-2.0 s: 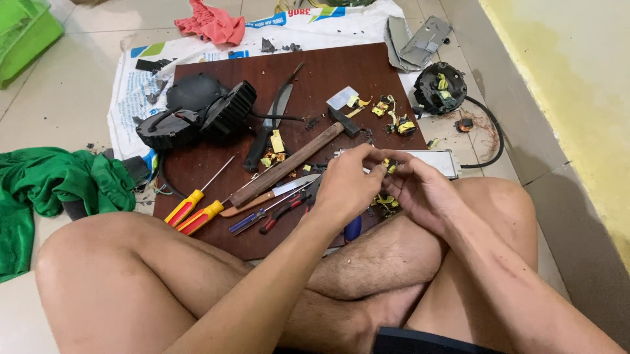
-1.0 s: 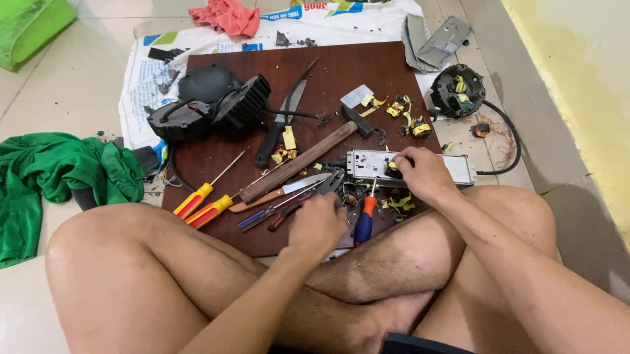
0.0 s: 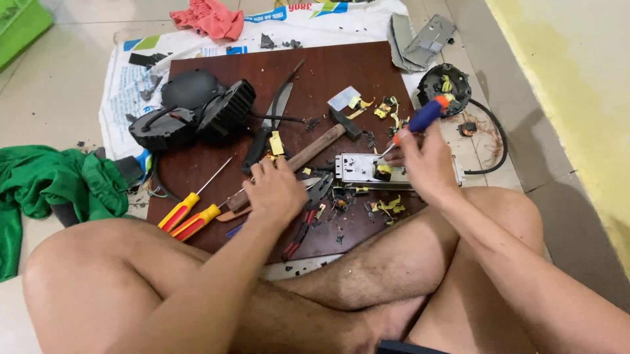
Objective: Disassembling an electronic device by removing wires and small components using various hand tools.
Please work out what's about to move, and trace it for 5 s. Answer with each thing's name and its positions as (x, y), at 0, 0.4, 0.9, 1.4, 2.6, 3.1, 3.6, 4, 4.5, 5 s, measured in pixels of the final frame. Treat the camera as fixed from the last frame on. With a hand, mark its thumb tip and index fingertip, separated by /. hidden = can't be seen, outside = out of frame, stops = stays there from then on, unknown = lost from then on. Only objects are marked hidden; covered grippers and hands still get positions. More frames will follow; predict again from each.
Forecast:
blue and orange screwdriver: (419, 121) (396, 129) (391, 131) (390, 132) (388, 132) (391, 132) (388, 135) (392, 137) (392, 140) (460, 138)
wooden-handled hammer: (300, 158) (300, 160) (328, 160) (327, 161) (358, 145) (362, 141) (355, 132) (364, 154) (366, 144) (307, 159)
left hand: (300, 183)/(280, 167) (290, 180)/(279, 172) (331, 189)/(320, 201) (328, 196)/(315, 206) (339, 198)/(329, 223) (340, 203)/(333, 227) (343, 207)/(330, 186) (335, 232)/(321, 219) (337, 232)/(322, 217) (302, 193)/(291, 187)
right hand: (400, 130)/(404, 129) (374, 150)/(394, 140) (375, 148)/(394, 144) (373, 147)/(391, 147) (376, 151)/(388, 153) (377, 151)/(389, 155) (368, 152)/(388, 155) (378, 157)/(391, 153) (380, 160)/(390, 158) (438, 130)/(437, 143)

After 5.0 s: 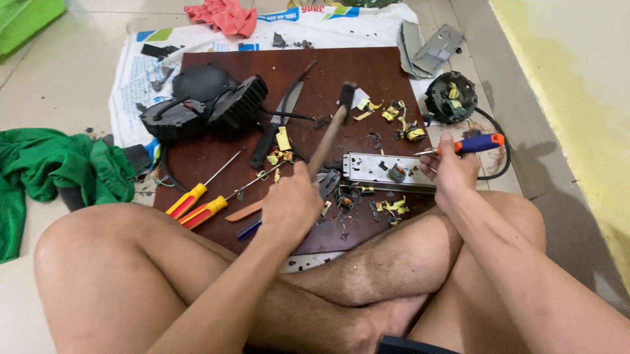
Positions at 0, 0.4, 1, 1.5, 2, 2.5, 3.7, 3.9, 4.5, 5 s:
small yellow-taped transformer: (397, 173) (397, 173) (399, 165) (391, 152) (395, 173) (395, 176) (387, 165) stops
blue and orange screwdriver: (471, 145) (465, 148) (444, 151) (410, 151) (398, 144) (398, 144) (398, 144) (398, 144) (392, 146) (440, 142)
wooden-handled hammer: (320, 155) (322, 163) (311, 176) stops
left hand: (314, 187)/(303, 182) (340, 176)/(329, 163) (398, 174)/(394, 156) (391, 166)/(394, 146) (386, 184)/(397, 167) (393, 185)/(400, 170) (380, 177)/(380, 153) (376, 181)/(386, 161) (378, 178)/(375, 166) (384, 178)/(384, 161)
right hand: (449, 136)/(447, 149) (444, 144)/(447, 153) (421, 150)/(421, 159) (404, 161)/(407, 169) (403, 176)/(402, 178) (409, 175)/(402, 180) (397, 164)/(393, 163) (394, 165)/(387, 161) (396, 156)/(398, 144) (428, 146)/(435, 141)

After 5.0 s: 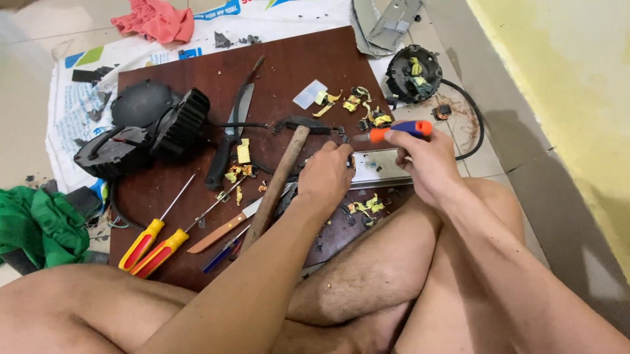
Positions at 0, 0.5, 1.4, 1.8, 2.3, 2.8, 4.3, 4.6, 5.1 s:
blue and orange screwdriver: (396, 132) (400, 132) (390, 137) (396, 137) (392, 141) (401, 141) (351, 219) stops
wooden-handled hammer: (277, 183) (277, 183) (277, 183) (277, 183) (277, 183) (277, 183) (282, 175) (281, 174) (311, 198)
left hand: (349, 174)/(347, 156) (350, 171)/(352, 153) (344, 171)/(350, 154) (346, 174)/(350, 157) (342, 172)/(341, 148) (341, 168)/(347, 157) (304, 170)/(291, 168) (276, 196)/(268, 186) (307, 256)/(292, 264)
right hand: (386, 136)/(394, 129) (382, 144)/(394, 142) (377, 149)/(386, 147) (378, 144)/(388, 145) (377, 151)/(387, 148) (377, 152)/(387, 150) (343, 180)/(348, 165) (343, 179)/(351, 159) (348, 178)/(351, 164)

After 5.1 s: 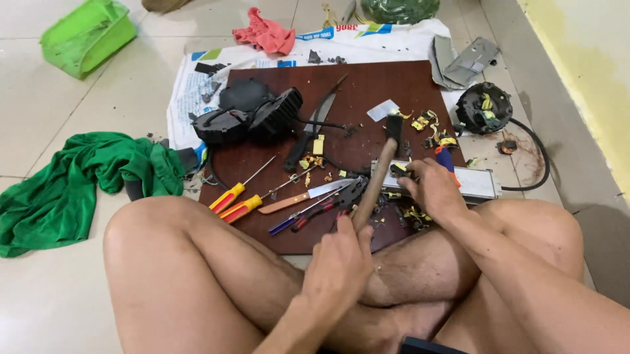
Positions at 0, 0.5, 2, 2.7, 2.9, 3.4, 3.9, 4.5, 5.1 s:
small yellow-taped transformer: (399, 169) (400, 166) (402, 168) (409, 165) (418, 164) (421, 167) (408, 157) (409, 151) (410, 146)
wooden-handled hammer: (372, 190) (368, 177) (331, 168) (306, 165) stops
red and black pliers: (337, 202) (337, 202) (337, 202) (341, 199) (337, 202) (384, 197) (390, 189) (366, 190) (363, 182)
left hand: (367, 231)/(350, 238) (366, 218)/(349, 225) (327, 191)/(313, 189) (329, 228)/(316, 206) (325, 224)/(311, 209) (375, 235)/(369, 219) (377, 223)/(366, 186) (366, 206)/(344, 189) (361, 209)/(345, 185)
right hand: (405, 184)/(409, 172) (402, 180)/(413, 176) (401, 179)/(411, 168) (416, 169)/(418, 167) (429, 165)/(425, 167) (420, 175)/(427, 165) (425, 171)/(423, 164) (412, 159)/(414, 148) (413, 142)/(413, 141)

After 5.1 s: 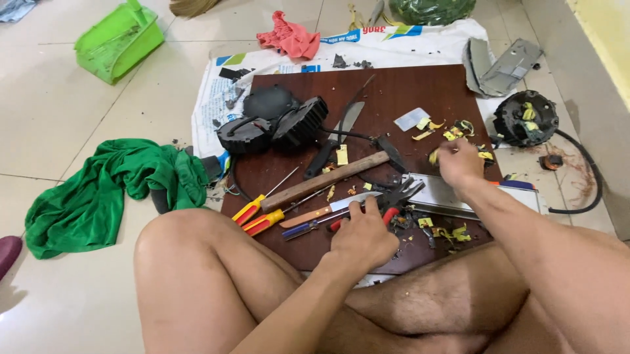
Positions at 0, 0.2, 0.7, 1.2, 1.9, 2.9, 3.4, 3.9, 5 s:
small yellow-taped transformer: (437, 155) (427, 162) (455, 209) (437, 214) (434, 210) (407, 168) (405, 174) (403, 170) (424, 190)
red and black pliers: (391, 204) (393, 198) (400, 217) (394, 221) (396, 219) (408, 213) (407, 209) (403, 204) (403, 224)
left hand: (386, 229)/(368, 200) (384, 221)/(366, 190) (363, 240)/(384, 185) (353, 238)/(376, 191) (364, 235)/(383, 183) (408, 231)/(401, 227) (402, 227)/(396, 240) (403, 228)/(404, 236) (396, 239)/(385, 221)
right hand: (440, 151)/(440, 149) (432, 162)/(424, 163) (453, 213)/(445, 211) (437, 214)/(428, 211) (439, 203)/(432, 209) (390, 279)/(370, 247) (375, 265)/(368, 255) (370, 260)/(378, 225) (428, 208)/(423, 173)

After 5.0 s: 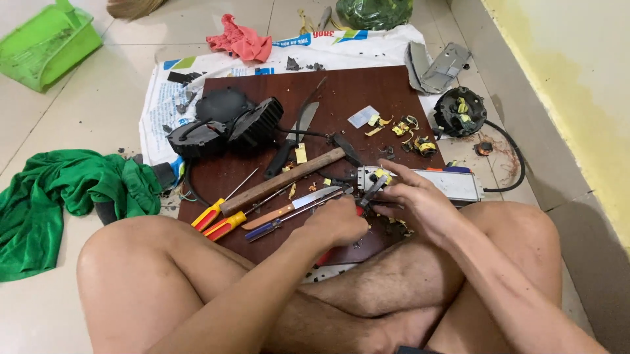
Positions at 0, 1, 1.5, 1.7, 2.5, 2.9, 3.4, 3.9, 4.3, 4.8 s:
small yellow-taped transformer: (382, 177) (410, 175) (397, 176) (396, 177) (389, 182) (386, 193) (375, 190) (395, 188) (404, 172) (402, 172)
wooden-handled hammer: (289, 176) (289, 176) (289, 176) (289, 176) (289, 176) (289, 176) (289, 176) (289, 176) (297, 179) (357, 185)
red and black pliers: (361, 203) (344, 211) (332, 217) (332, 217) (332, 217) (332, 217) (332, 217) (332, 217) (332, 217) hidden
left hand: (359, 225)/(349, 210) (397, 185)/(384, 173) (401, 185)/(387, 179) (401, 185)/(384, 179) (398, 191)/(386, 175) (395, 191)/(381, 187) (374, 192)/(366, 197) (317, 196)/(311, 186) (287, 193)/(276, 185) (369, 220)/(356, 211)
right hand: (385, 192)/(380, 162) (425, 175)/(401, 183) (412, 171)/(391, 193) (410, 169)/(390, 193) (407, 175)/(404, 181) (393, 186)/(388, 198) (374, 196)/(378, 186) (399, 183)/(392, 179) (406, 180)/(408, 165) (402, 182)/(410, 173)

